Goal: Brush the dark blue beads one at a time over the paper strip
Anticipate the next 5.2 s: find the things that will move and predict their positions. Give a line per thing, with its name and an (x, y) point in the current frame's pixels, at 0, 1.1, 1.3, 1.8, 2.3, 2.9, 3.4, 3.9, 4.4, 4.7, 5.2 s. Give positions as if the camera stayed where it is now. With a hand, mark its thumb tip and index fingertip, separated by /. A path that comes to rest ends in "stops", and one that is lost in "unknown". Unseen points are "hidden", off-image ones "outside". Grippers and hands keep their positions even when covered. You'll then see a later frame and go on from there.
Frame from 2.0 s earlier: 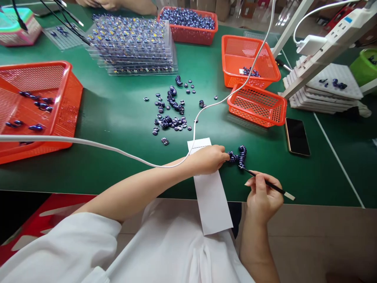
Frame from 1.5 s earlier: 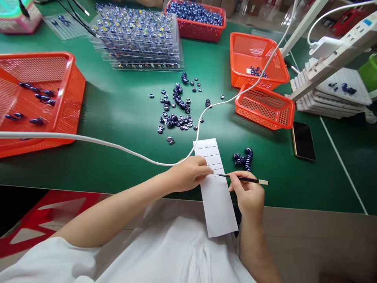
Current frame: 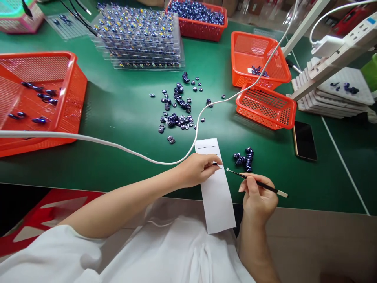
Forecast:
black tweezers with cream end: (258, 182) (255, 183) (256, 183) (245, 178) (258, 183) (254, 186) (254, 186) (253, 185) (254, 186) stops
dark blue bead: (214, 164) (216, 170) (217, 170) (215, 173) (221, 171) stops
left hand: (216, 168)/(221, 167) (222, 179)/(217, 169) (222, 177)/(218, 171) (224, 180)/(224, 174) (225, 181)/(224, 172) (222, 177)/(222, 171) stops
right hand: (249, 176)/(249, 178) (245, 176)/(245, 177) (248, 177)/(248, 178) (242, 177)/(241, 176) (249, 177)/(249, 177) (240, 179)/(240, 178) (242, 179)/(242, 178) (242, 178)/(242, 177) (243, 178)/(242, 178) (241, 180)/(241, 180) (239, 181)/(240, 180)

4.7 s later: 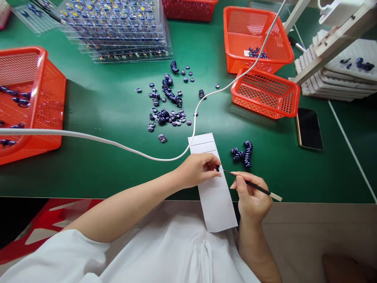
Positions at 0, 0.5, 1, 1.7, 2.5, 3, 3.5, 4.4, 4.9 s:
black tweezers with cream end: (253, 185) (252, 186) (249, 189) (250, 186) (249, 184) (253, 185) (269, 185) stops
dark blue bead: (217, 167) (218, 168) (217, 168) (217, 168) (217, 169) (210, 160) hidden hidden hidden
dark blue bead: hidden hidden hidden hidden hidden hidden hidden (236, 155) (213, 151)
left hand: (220, 176)/(219, 167) (220, 176)/(219, 167) (220, 175)/(219, 167) (218, 174)/(220, 168) (218, 175)/(220, 168) (212, 165)/(214, 159) (219, 157)/(227, 146) (228, 152)/(233, 152) (212, 152)/(218, 151)
right hand: (239, 178)/(240, 177) (237, 179)/(238, 177) (233, 182)/(235, 179) (235, 180)/(236, 177) (236, 178)/(236, 176) (241, 179)/(240, 175) (258, 175)/(259, 176) stops

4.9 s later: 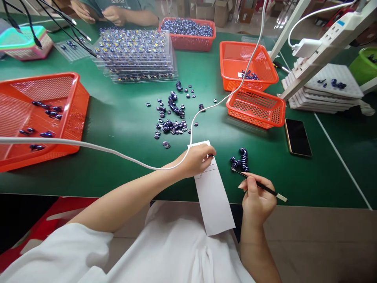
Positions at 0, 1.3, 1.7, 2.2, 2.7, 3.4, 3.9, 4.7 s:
black tweezers with cream end: (259, 184) (224, 174) (227, 174) (224, 173) (225, 173) (253, 179) (251, 179) (243, 183)
dark blue bead: (210, 156) (189, 172) hidden hidden hidden (213, 161) (213, 165) (214, 170)
left hand: (209, 156)/(215, 156) (190, 175)/(198, 176) (189, 175)/(198, 175) (190, 174)/(198, 175) (190, 174)/(198, 175) (214, 165)/(218, 165) (214, 171)/(219, 165) (214, 173)/(220, 168)
right hand: (251, 176)/(251, 177) (213, 172)/(216, 173) (215, 171)/(218, 173) (213, 170)/(216, 172) (215, 170)/(216, 172) (245, 172)/(246, 174) (242, 173)/(243, 175) (231, 177)/(231, 175)

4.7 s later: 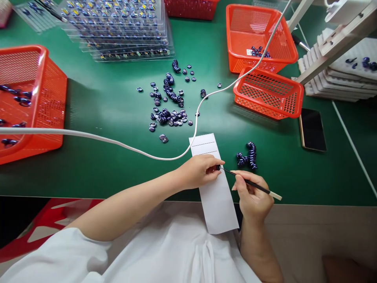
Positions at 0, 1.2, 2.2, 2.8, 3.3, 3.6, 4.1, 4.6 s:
black tweezers with cream end: (252, 184) (251, 185) (250, 183) (263, 185) (280, 186) (280, 187) (279, 186) (234, 178)
dark blue bead: (218, 167) (218, 167) (218, 168) (198, 150) hidden hidden hidden hidden
left hand: (218, 171)/(225, 165) (218, 171)/(225, 167) (218, 171)/(225, 167) (200, 152)/(208, 144) (230, 161)/(241, 151) (238, 158)/(241, 154) (232, 164)/(237, 162) (190, 172)/(197, 172)
right hand: (238, 177)/(238, 175) (237, 178)/(237, 174) (236, 177)/(235, 173) (251, 177)/(251, 174) (272, 177)/(272, 178) (271, 177)/(270, 178) (270, 175)/(269, 176) (222, 176)/(222, 175)

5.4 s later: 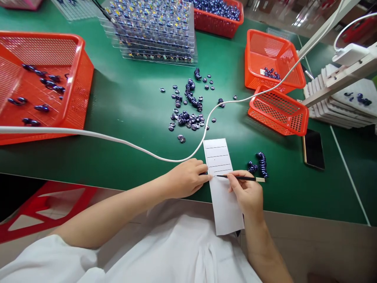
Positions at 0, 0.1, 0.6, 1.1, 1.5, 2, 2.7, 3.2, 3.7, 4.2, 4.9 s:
black tweezers with cream end: (240, 178) (240, 179) (250, 183) (274, 189) (267, 190) (262, 190) (261, 190) (259, 195) (258, 191) (259, 189) (265, 193)
dark blue bead: hidden hidden hidden hidden (231, 172) (231, 172) (231, 172) (231, 171) (231, 172) (231, 172) (225, 162)
left hand: (205, 179)/(211, 179) (206, 179)/(211, 179) (205, 173)/(211, 170) (234, 174)/(234, 174) (231, 176)/(237, 163) (230, 176)/(237, 164) (230, 176)/(237, 165) (229, 175)/(236, 165) (228, 175)/(237, 166) (228, 176)/(237, 166) (224, 165)/(231, 157)
right hand: (229, 175)/(229, 176) (229, 176)/(229, 176) (239, 179)/(237, 179) (267, 181)/(265, 183) (256, 183)/(256, 182) (249, 183)/(248, 180) (248, 182)/(247, 180) (245, 186)/(248, 183) (245, 184)/(245, 181) (247, 183)/(245, 180) (254, 185)/(252, 183)

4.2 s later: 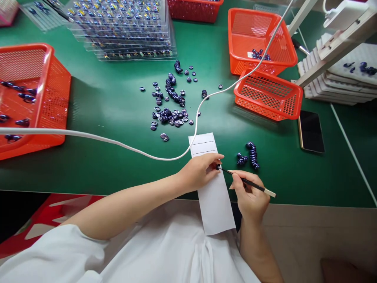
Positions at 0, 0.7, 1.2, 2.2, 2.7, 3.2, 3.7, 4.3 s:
black tweezers with cream end: (248, 182) (254, 185) (276, 188) (264, 182) (228, 169) (227, 170) (242, 175) (257, 183)
dark blue bead: (219, 167) (210, 156) hidden hidden hidden hidden hidden hidden
dark blue bead: hidden hidden hidden (202, 162) (190, 166) (191, 167) (192, 165) (218, 170)
left hand: (216, 171)/(224, 159) (210, 160)/(216, 150) (225, 159)/(236, 151) (203, 161)/(211, 161) (190, 172)/(199, 173) (191, 172)/(198, 174) (190, 169)/(198, 165) (215, 173)/(223, 165)
right hand: (235, 176)/(234, 173) (242, 178)/(241, 175) (265, 177)/(266, 178) (253, 175)/(252, 174) (216, 167)/(219, 167) (215, 168)/(217, 168) (228, 170)/(229, 171) (246, 176)/(246, 176)

